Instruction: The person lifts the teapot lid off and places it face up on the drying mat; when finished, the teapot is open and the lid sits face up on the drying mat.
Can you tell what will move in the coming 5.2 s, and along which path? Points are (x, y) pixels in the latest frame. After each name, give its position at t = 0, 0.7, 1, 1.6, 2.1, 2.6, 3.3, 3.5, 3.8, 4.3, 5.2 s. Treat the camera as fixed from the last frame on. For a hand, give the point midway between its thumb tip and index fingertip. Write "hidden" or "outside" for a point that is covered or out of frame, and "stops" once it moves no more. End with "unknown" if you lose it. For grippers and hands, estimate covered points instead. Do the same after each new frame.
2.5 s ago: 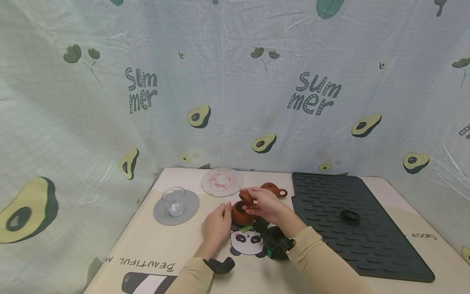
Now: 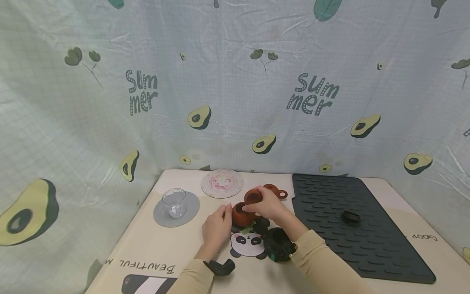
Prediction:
red-brown clay teapot lid: (253, 197) (258, 196) (261, 193) (262, 194) (265, 193) (267, 194) (270, 193) (270, 193) (272, 195) (274, 195) (276, 197)
right hand: (243, 201) (247, 198) (252, 195) (252, 197) (252, 196) (255, 197) (262, 193) (262, 193) (262, 195) (263, 195) (267, 197)

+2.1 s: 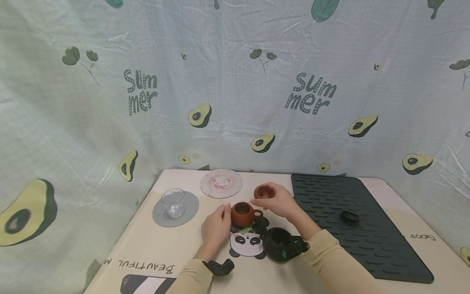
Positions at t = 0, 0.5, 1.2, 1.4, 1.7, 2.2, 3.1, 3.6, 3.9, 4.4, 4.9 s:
red-brown clay teapot lid: (264, 193) (266, 194) (269, 193) (269, 193) (271, 195) (273, 195) (276, 197) (277, 198) (277, 198) (277, 197) (280, 198)
right hand: (251, 196) (254, 196) (261, 193) (261, 193) (261, 195) (263, 195) (266, 197) (267, 198) (267, 198) (268, 198) (271, 198)

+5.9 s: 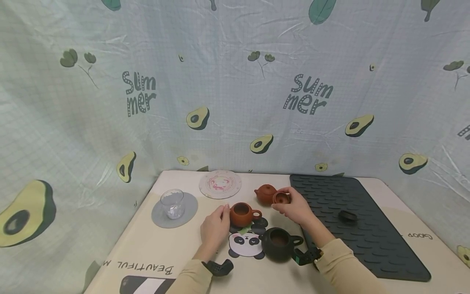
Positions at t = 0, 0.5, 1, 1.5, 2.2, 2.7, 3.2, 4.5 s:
red-brown clay teapot lid: (282, 198) (282, 199) (288, 198) (292, 199) (298, 201) (302, 205) (307, 207) (315, 210)
right hand: (273, 199) (274, 198) (280, 195) (284, 197) (292, 200) (296, 205) (300, 207) (311, 210)

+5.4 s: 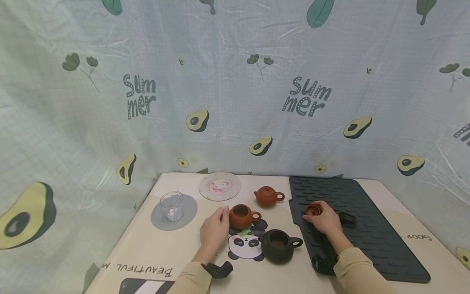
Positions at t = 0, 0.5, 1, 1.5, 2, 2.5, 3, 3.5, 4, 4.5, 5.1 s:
left hand: (224, 213) (225, 213) (225, 213) (225, 213) (225, 213) (225, 213) (223, 212) (224, 212) (221, 207) (244, 193) (253, 192)
right hand: (307, 210) (306, 209) (306, 209) (306, 209) (306, 209) (309, 207) (294, 187) (271, 183) (262, 186) (262, 188) (263, 190)

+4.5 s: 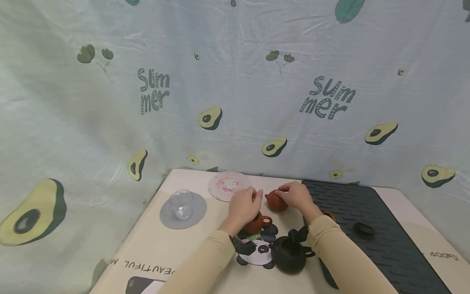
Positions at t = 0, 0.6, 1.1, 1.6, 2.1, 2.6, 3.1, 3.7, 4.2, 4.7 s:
left hand: (255, 196) (264, 195) (265, 197) stops

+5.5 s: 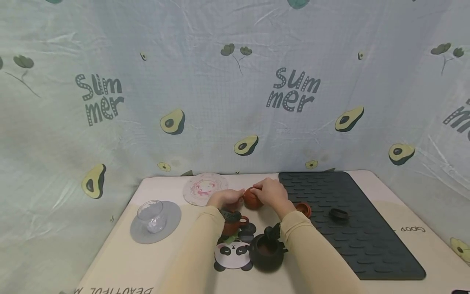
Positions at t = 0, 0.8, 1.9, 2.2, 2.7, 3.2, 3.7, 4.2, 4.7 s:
red-brown clay teapot lid: (253, 192) (254, 192) (253, 191) (255, 191) (256, 189) (256, 189) (257, 188) (258, 187) (263, 185)
right hand: (249, 189) (248, 189) (251, 188) (252, 187) (254, 186) (253, 185) (254, 184) (256, 182) (262, 181)

